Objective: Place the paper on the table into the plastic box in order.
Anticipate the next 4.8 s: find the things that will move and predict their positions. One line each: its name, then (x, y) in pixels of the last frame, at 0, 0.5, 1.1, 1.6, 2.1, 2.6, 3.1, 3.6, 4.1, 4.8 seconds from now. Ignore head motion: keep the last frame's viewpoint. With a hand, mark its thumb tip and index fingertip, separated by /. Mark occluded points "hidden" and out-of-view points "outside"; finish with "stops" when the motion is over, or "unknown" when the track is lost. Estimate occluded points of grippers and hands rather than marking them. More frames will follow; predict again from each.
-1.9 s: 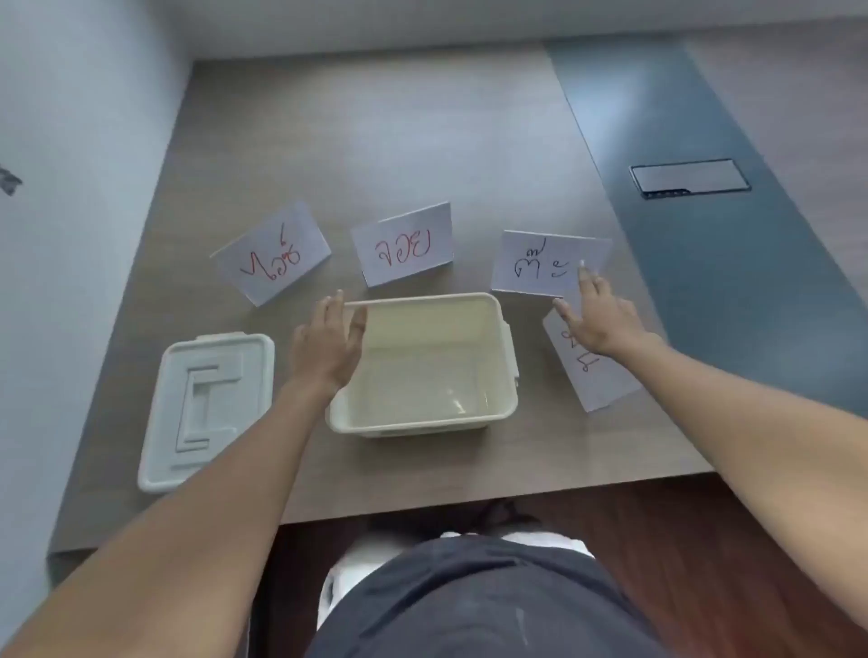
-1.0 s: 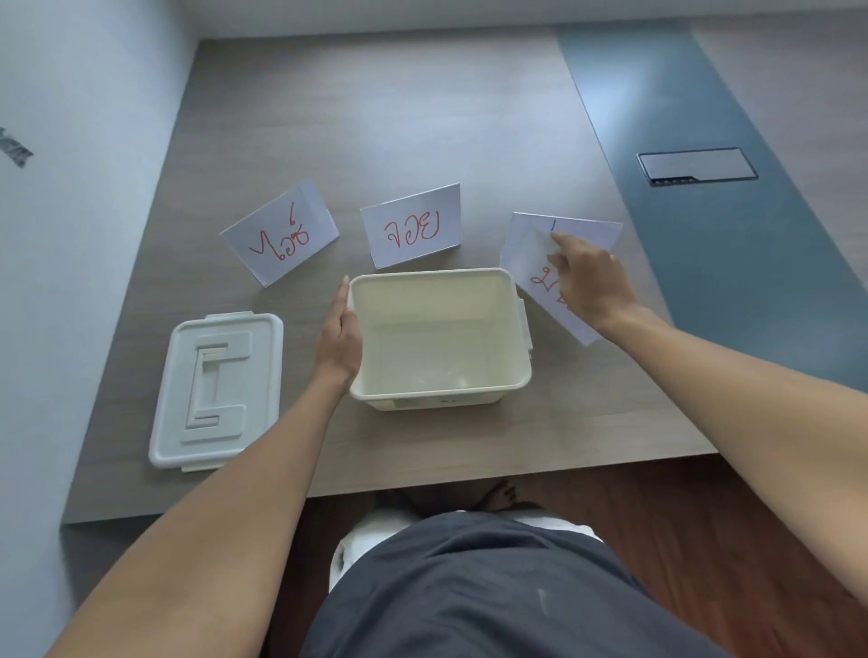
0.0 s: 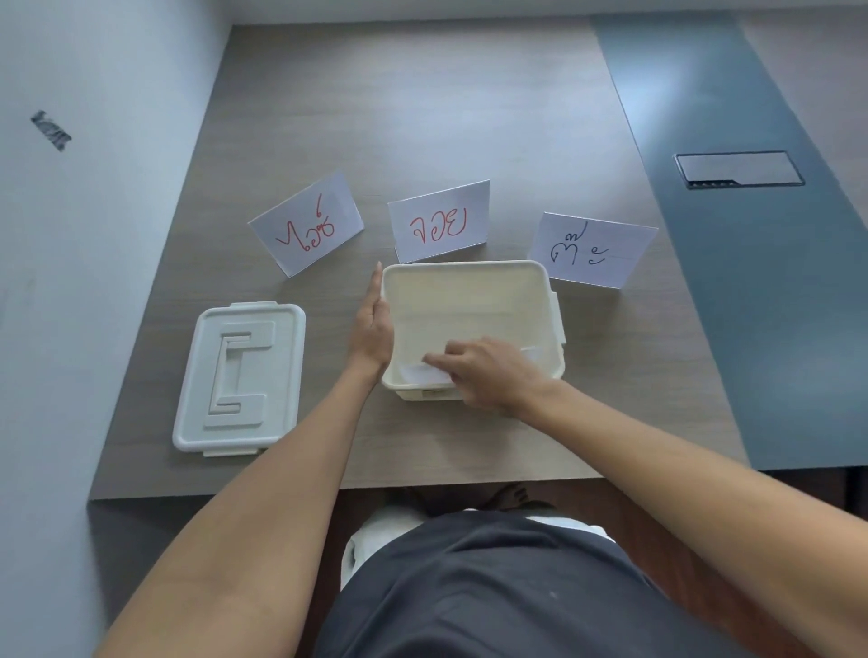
white folded name card with black writing: (590, 251) (590, 251) (578, 245) (527, 200) (474, 336) (477, 353) (477, 353) (477, 353) (477, 353) hidden
white folded name card with red writing จอย: (441, 221) (441, 221) (441, 221) (441, 221) (441, 221) (441, 221) (438, 228) (435, 201) (461, 319) (477, 356)
right hand: (450, 367)/(420, 354) (529, 231)/(518, 227) (620, 241)/(604, 235) (562, 208)/(545, 192) (511, 342)/(483, 327) (472, 239)/(463, 239) (469, 215)/(447, 199) (473, 187)/(446, 177) (508, 308)/(479, 292) (541, 261)/(540, 242)

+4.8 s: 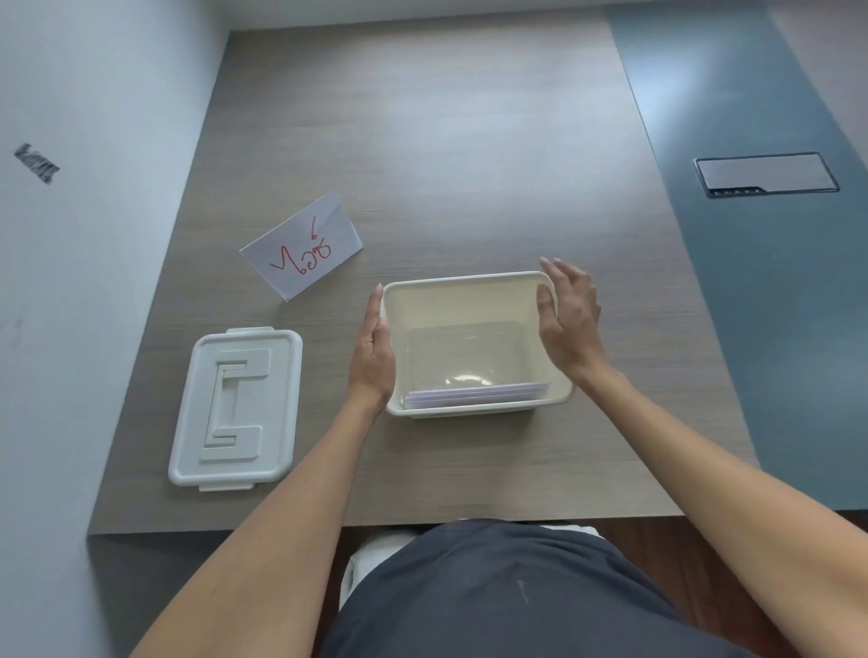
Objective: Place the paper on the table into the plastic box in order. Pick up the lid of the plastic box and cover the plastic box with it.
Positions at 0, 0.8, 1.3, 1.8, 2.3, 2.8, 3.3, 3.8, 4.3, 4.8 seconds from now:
white folded name card with red writing ไอซ์: (302, 247) (305, 247) (314, 261) (383, 213) (479, 365) (485, 385) stops
left hand: (380, 319)/(380, 288) (277, 253)/(267, 229) (276, 264)/(277, 263) (320, 213)/(320, 204) (429, 341)/(435, 333) (450, 363)/(452, 378) (384, 316)/(375, 288) (326, 348)/(303, 307) (200, 444)/(158, 431) (209, 481)/(201, 490)
right hand: (544, 292)/(543, 269) (553, 286)/(533, 299) (551, 286)/(531, 295) (551, 284)/(528, 294) (548, 289)/(530, 292) (549, 287)/(542, 288) (550, 291)/(551, 270) (423, 278)/(424, 243) (262, 337)/(255, 308) (241, 361)/(252, 328)

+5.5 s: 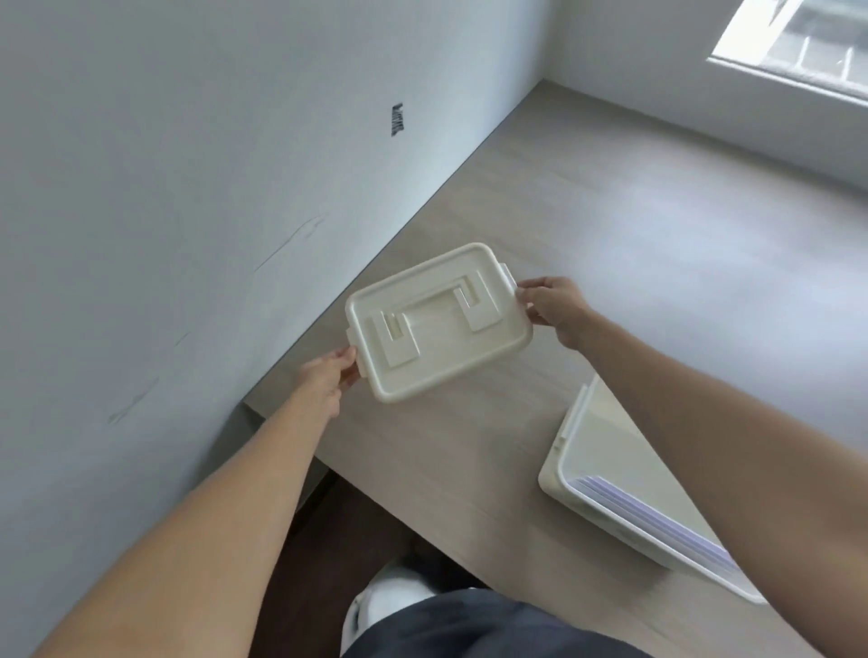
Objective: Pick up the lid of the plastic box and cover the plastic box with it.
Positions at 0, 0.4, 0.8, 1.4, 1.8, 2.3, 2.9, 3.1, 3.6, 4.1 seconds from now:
white plastic lid with handle: (438, 322) (559, 312) (690, 395) (686, 464) (675, 470) (674, 469) (669, 466) (673, 465) (673, 460) (683, 426)
cream plastic box: (658, 488) (658, 488) (658, 488) (658, 488) (658, 488) (658, 488) (658, 488) (658, 488) (638, 487) (647, 457)
left hand: (359, 353)/(356, 351) (455, 308)/(456, 302) (576, 349)/(575, 345) (587, 402)/(585, 399) (578, 412)/(572, 402) (592, 409)/(577, 404) (590, 405)/(575, 384) (593, 403)/(586, 396) (594, 392)/(584, 380) (607, 361)/(590, 362)
right hand: (518, 298)/(513, 294) (667, 313)/(664, 319) (817, 433)/(815, 442) (810, 523)/(803, 532) (795, 524)/(794, 537) (785, 497)/(752, 508) (783, 500)/(770, 516) (782, 494)/(783, 522) (793, 494)/(785, 509) (807, 454)/(791, 453)

